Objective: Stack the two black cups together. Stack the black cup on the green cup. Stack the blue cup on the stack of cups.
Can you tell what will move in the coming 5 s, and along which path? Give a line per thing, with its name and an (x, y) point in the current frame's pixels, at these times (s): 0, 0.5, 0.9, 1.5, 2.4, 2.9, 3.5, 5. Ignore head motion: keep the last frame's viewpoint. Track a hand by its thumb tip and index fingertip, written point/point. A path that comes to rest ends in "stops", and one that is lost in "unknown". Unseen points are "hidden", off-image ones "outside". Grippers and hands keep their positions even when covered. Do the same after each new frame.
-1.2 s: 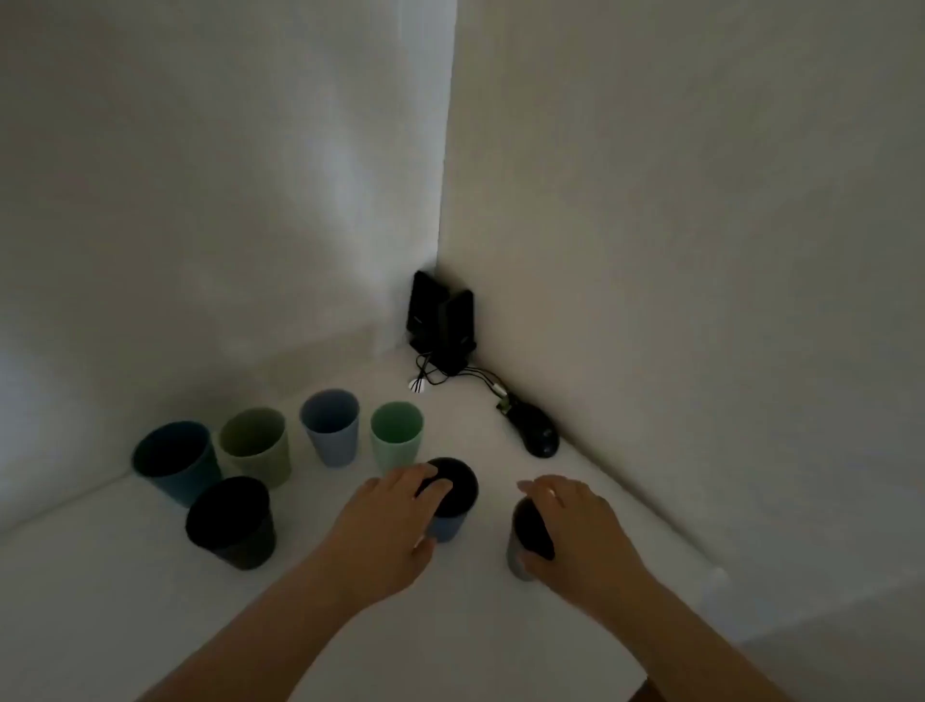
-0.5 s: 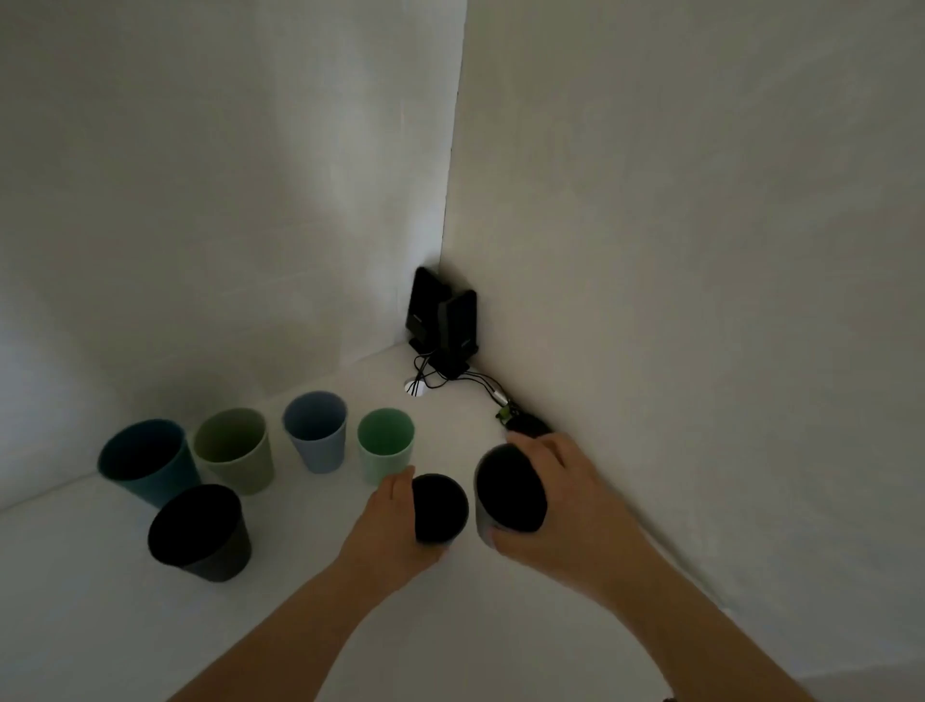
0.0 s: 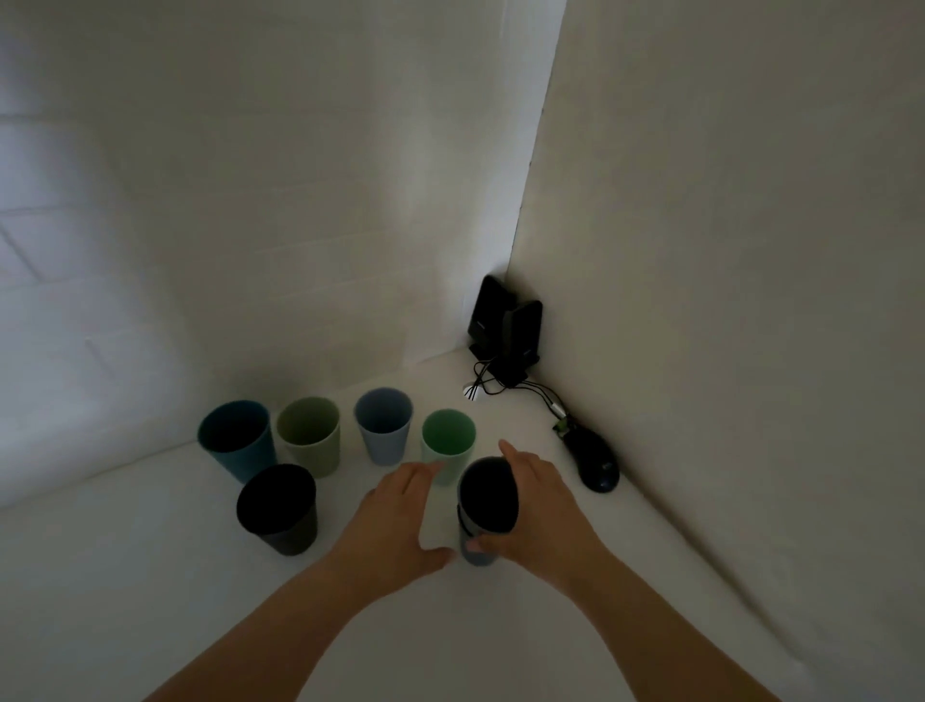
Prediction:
gray cup with dark interior: (487, 501) (481, 513) (455, 517) (504, 500) (549, 435) (426, 431) (409, 460) (343, 496)
dark navy cup: (478, 547) (471, 543) (438, 548) (481, 527) (505, 444) (387, 455) (384, 478) (325, 512)
black cup: (279, 510) (279, 510) (288, 504) (424, 379) (455, 440) (395, 488) (390, 489) (325, 522)
light blue cup: (383, 424) (383, 424) (383, 424) (383, 424) (383, 424) (383, 424) (383, 424) (388, 384)
left hand: (464, 544)/(445, 451) (454, 528)/(443, 449) (310, 517)/(248, 454) (446, 406)/(408, 337) (473, 469)/(448, 419) (427, 509)/(398, 423) (423, 488)/(399, 426) (224, 458)/(232, 450)
right hand: (464, 545)/(499, 435) (458, 551)/(488, 458) (426, 556)/(453, 457) (475, 529)/(510, 436) (505, 456)/(554, 379) (387, 462)/(418, 370) (368, 495)/(396, 415) (373, 410)/(390, 363)

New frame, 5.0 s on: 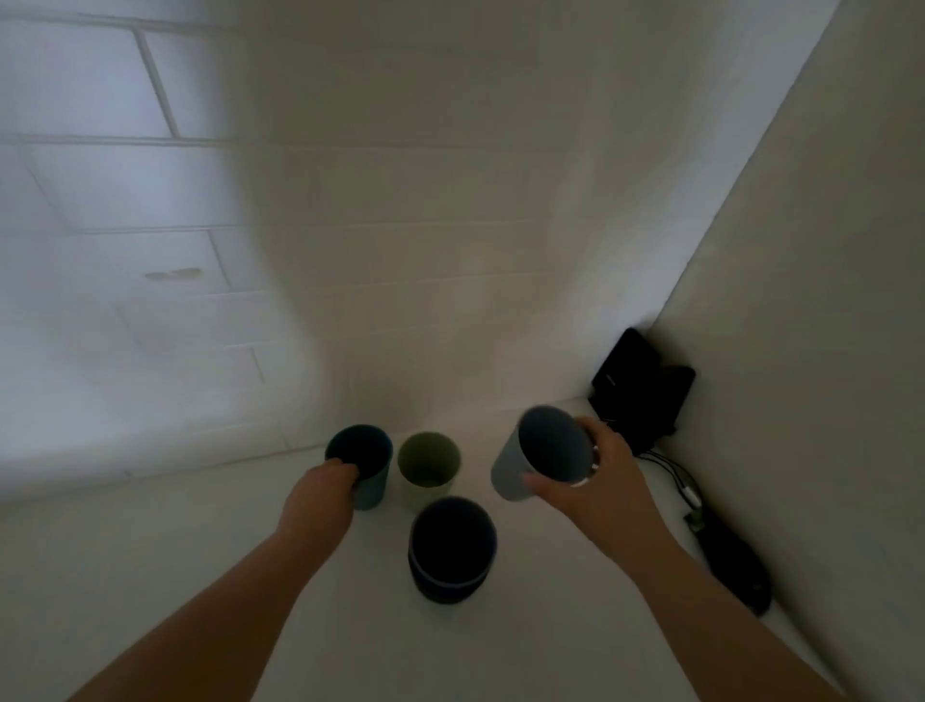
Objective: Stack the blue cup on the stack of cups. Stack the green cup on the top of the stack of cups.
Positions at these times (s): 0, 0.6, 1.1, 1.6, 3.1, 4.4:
black cup: (448, 591) (448, 591) (448, 591) (448, 591) (357, 595) (340, 511)
mint green cup: (438, 628) (438, 628) (438, 628) (438, 628) (345, 627) (334, 541)
light blue cup: (541, 454) (454, 520) (451, 569) (458, 580) (351, 572) (336, 496)
teal cup: (361, 465) (374, 392) (459, 501) (459, 535) (348, 559) (335, 485)
olive green cup: (429, 468) (429, 468) (429, 468) (429, 468) (349, 494) (335, 445)
left hand: (348, 485)/(355, 476) (351, 408)/(357, 389) (446, 505)/(452, 492) (444, 630)/(441, 576) (364, 579)/(324, 485) (341, 527)/(314, 463)
right hand: (523, 482)/(555, 438) (432, 556)/(465, 467) (429, 588)/(496, 466) (540, 460)/(525, 443) (360, 526)/(373, 496) (320, 529)/(332, 465)

